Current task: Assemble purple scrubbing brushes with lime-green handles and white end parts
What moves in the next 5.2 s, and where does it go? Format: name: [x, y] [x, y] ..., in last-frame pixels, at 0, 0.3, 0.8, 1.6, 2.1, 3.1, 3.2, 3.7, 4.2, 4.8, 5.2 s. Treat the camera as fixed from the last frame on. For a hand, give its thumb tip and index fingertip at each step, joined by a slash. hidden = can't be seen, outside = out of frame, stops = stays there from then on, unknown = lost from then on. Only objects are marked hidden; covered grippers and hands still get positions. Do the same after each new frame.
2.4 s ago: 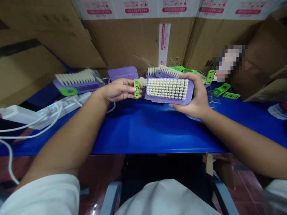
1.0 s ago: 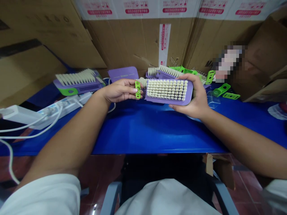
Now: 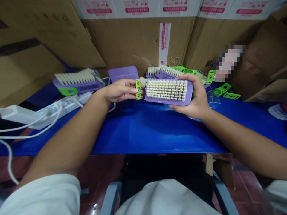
purple scrubbing brush with white bristles: [169, 91] [169, 91] [168, 92] [169, 92] [169, 92] [169, 92] [169, 92] [169, 92] [169, 92] [169, 92] [170, 84]
lime-green plastic end plate: [139, 90] [139, 90] [139, 90] [140, 92] [141, 93] [142, 93] [142, 93] [142, 93] [143, 93] [144, 91] [145, 85]
left hand: [140, 93]/[144, 88] [140, 94]/[144, 88] [140, 93]/[144, 88] [141, 97]/[146, 90] [142, 98]/[146, 91] [143, 97]/[147, 91] [143, 96]/[147, 91] [144, 97]/[148, 92] [146, 97]/[150, 91] [146, 94]/[150, 89] [148, 88]/[148, 84]
right hand: [167, 115]/[177, 80] [167, 115]/[177, 80] [167, 115]/[177, 80] [167, 115]/[177, 80] [166, 113]/[176, 80] [166, 114]/[176, 80] [167, 114]/[176, 80] [167, 114]/[176, 80] [167, 115]/[177, 81] [167, 113]/[177, 80] [169, 107]/[177, 74]

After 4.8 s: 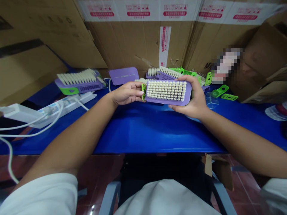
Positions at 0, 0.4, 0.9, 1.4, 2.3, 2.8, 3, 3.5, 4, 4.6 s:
purple scrubbing brush with white bristles: [168, 93] [169, 85] [168, 77] [170, 86] [168, 87] stops
lime-green plastic end plate: [144, 92] [145, 86] [141, 80] [147, 88] stops
left hand: [146, 95]/[150, 90] [148, 89]/[148, 85] [143, 83]/[144, 78] [148, 91]/[150, 84] [148, 93]/[149, 85] [148, 93]/[150, 86] [148, 91]/[150, 85] [149, 90]/[150, 85] [149, 88]/[150, 84] [150, 88]/[150, 86]
right hand: [166, 113]/[176, 81] [169, 107]/[177, 76] [170, 100]/[172, 67] [172, 106]/[173, 75] [171, 107]/[171, 75] [171, 108]/[171, 77] [170, 106]/[171, 77] stops

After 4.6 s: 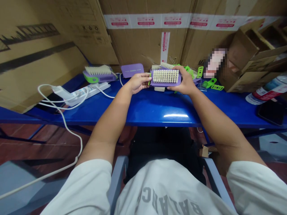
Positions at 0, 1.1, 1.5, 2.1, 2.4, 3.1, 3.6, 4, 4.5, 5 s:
lime-green plastic end plate: [150, 79] [150, 78] [150, 78] [150, 79] [150, 78] [151, 76] [150, 75] [151, 75] [151, 74] [152, 72]
right hand: [166, 93]/[169, 70] [166, 93]/[168, 71] [166, 93]/[168, 70] [165, 93]/[168, 71] [165, 93]/[168, 71] [166, 93]/[169, 70] [167, 92]/[170, 69] [167, 91]/[171, 69] [166, 90]/[172, 68] [167, 88]/[174, 66]

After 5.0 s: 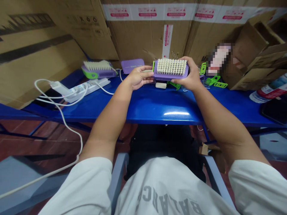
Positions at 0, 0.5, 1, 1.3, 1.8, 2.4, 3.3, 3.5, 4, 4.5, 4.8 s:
purple scrubbing brush with white bristles: [171, 69] [171, 70] [170, 70] [169, 71] [169, 72] stops
left hand: [153, 74]/[152, 69] [155, 77]/[155, 72] [154, 73]/[153, 72] [153, 72]/[152, 71] [153, 74]/[152, 72] [154, 73]/[152, 69] [153, 82]/[154, 73] stops
right hand: [169, 85]/[176, 62] [168, 85]/[175, 63] [168, 85]/[175, 64] [168, 87]/[173, 64] [169, 90]/[172, 63] [168, 88]/[171, 66] stops

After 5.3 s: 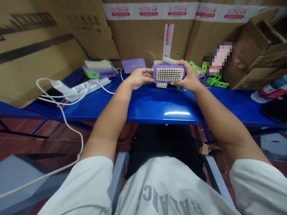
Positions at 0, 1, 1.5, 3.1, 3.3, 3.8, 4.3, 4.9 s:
purple scrubbing brush with white bristles: [169, 74] [168, 73] [170, 69] hidden [173, 67] stops
white plastic end part: [162, 85] [162, 85] [162, 85] [162, 85] [162, 85] [160, 87] [158, 78] [150, 66]
left hand: [154, 82]/[154, 74] [155, 73]/[154, 71] [150, 72]/[147, 68] [159, 87]/[158, 75] [157, 89]/[157, 80] [157, 92]/[159, 85] [156, 82]/[158, 73] [154, 67]/[152, 61]
right hand: [167, 89]/[172, 67] [169, 88]/[170, 66] [169, 83]/[173, 63] unknown

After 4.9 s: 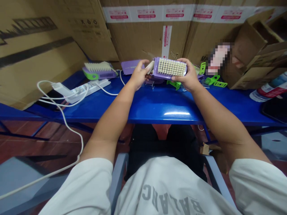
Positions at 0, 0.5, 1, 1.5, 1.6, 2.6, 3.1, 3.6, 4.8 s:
left hand: [153, 68]/[151, 62] [152, 75]/[152, 62] [150, 73]/[150, 63] [150, 72]/[150, 62] [151, 72]/[150, 62] [152, 71]/[152, 62] [154, 68]/[149, 62] [156, 73]/[151, 64] [152, 76]/[153, 60]

